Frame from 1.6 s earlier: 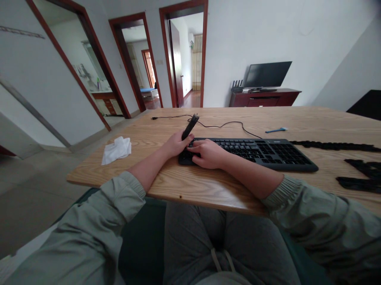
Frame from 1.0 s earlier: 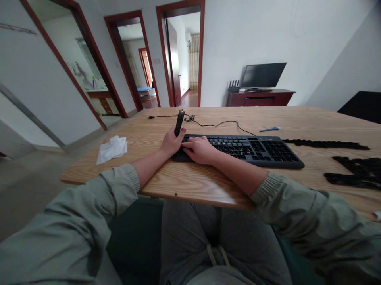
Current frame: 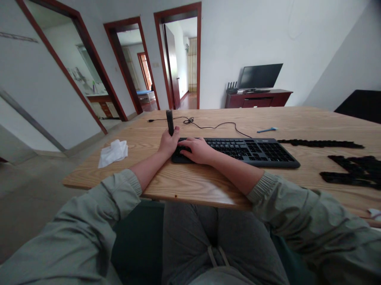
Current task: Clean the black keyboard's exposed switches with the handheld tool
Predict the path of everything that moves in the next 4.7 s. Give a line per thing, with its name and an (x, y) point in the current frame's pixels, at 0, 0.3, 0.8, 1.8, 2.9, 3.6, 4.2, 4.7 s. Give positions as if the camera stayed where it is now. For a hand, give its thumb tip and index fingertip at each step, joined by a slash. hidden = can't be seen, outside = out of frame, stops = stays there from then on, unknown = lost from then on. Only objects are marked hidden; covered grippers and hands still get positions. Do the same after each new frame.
black handheld tool: (170, 123) (168, 117) (203, 112) (166, 105) (159, 110) (215, 112) (205, 116) (201, 113)
black keycap: hidden (188, 139) (242, 126) (263, 125) (286, 141) (291, 139) stops
left hand: (179, 125)/(177, 138) (177, 113)/(182, 130) (217, 111)/(216, 125) (178, 100)/(181, 114) (170, 111)/(172, 120) (217, 131)/(216, 127) (208, 124)/(205, 126) (205, 121)/(202, 123)
right hand: (182, 151)/(177, 144) (190, 143)/(184, 141) (227, 131)/(228, 129) (253, 125)/(249, 124) (287, 144)/(286, 143) (240, 135)/(240, 140) (240, 138)/(241, 140) (236, 141)/(236, 140)

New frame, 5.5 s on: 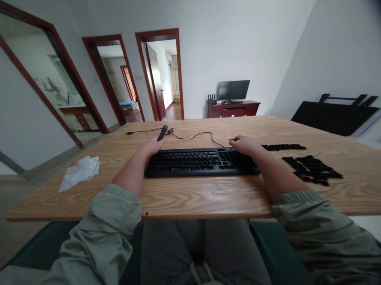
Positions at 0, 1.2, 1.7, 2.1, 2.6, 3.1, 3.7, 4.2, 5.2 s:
black handheld tool: hidden (213, 137) (227, 143) (228, 143) (227, 144) (229, 144) (222, 141) (227, 140) (223, 140)
right hand: (230, 143)/(233, 145) (207, 142)/(203, 141) (213, 146)/(215, 147) (215, 148)/(214, 150) (215, 149)/(213, 150) (217, 150)/(214, 151) (212, 148)/(212, 144) (215, 146)/(216, 146) (213, 148)/(212, 146)

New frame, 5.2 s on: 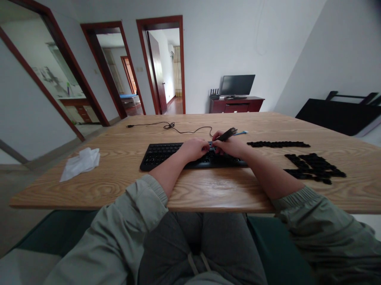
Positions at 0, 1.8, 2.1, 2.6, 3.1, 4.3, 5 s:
black handheld tool: (226, 135) (218, 133) (216, 132) (214, 133) (212, 132) (201, 123) (162, 110)
left hand: (207, 150)/(208, 151) (216, 144)/(215, 139) (215, 143)/(217, 136) (215, 140)/(213, 137) (213, 139)/(213, 138) (207, 131)/(206, 134) (173, 112)/(174, 119)
right hand: (214, 143)/(213, 141) (216, 149)/(212, 150) (216, 148)/(211, 149) (214, 147)/(211, 148) (213, 147)/(208, 148) (215, 147)/(210, 145) (206, 155)/(201, 154)

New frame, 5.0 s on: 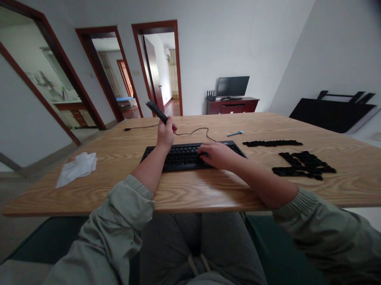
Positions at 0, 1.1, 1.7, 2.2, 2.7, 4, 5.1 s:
black handheld tool: (158, 113) (158, 114) (160, 115) (191, 125) (208, 139) (213, 134) (216, 138)
black keycap: (199, 153) (306, 145) (302, 146) stops
left hand: (170, 115)/(171, 122) (170, 119)/(169, 124) (171, 120)/(170, 125) (192, 139)/(190, 134) (204, 146)/(209, 135) (197, 150)/(199, 150) (199, 151)/(202, 149)
right hand: (203, 156)/(199, 155) (307, 147)/(305, 147) (300, 147)/(302, 147) (241, 121)/(240, 120) (197, 144)/(195, 138) (205, 130)/(214, 140) (208, 135)/(215, 144)

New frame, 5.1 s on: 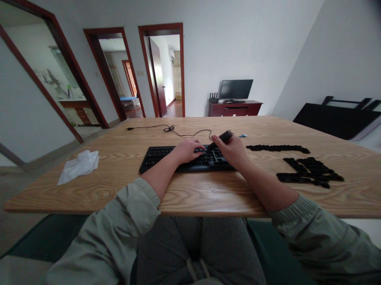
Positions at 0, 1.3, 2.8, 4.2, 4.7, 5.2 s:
right hand: (212, 137)/(218, 147) (210, 133)/(215, 144) (213, 135)/(219, 146) (215, 138)/(218, 144) (220, 142)/(220, 142) (212, 148)/(210, 146)

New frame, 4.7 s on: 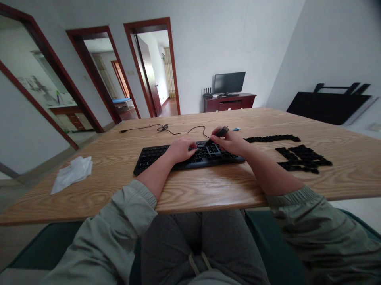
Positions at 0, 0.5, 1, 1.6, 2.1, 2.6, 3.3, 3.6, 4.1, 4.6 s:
black handheld tool: (218, 135) (214, 140) (220, 136) (214, 137) (214, 130) (217, 131) (212, 138) (207, 130) (207, 127) (205, 131)
right hand: (212, 138)/(212, 138) (206, 144)/(203, 142) (211, 143)/(208, 142) (199, 145)/(199, 145) (202, 141)/(203, 145) (203, 138)/(204, 145) (198, 141)/(203, 149) (196, 137)/(202, 146) (197, 137)/(201, 144) (194, 141)/(198, 149)

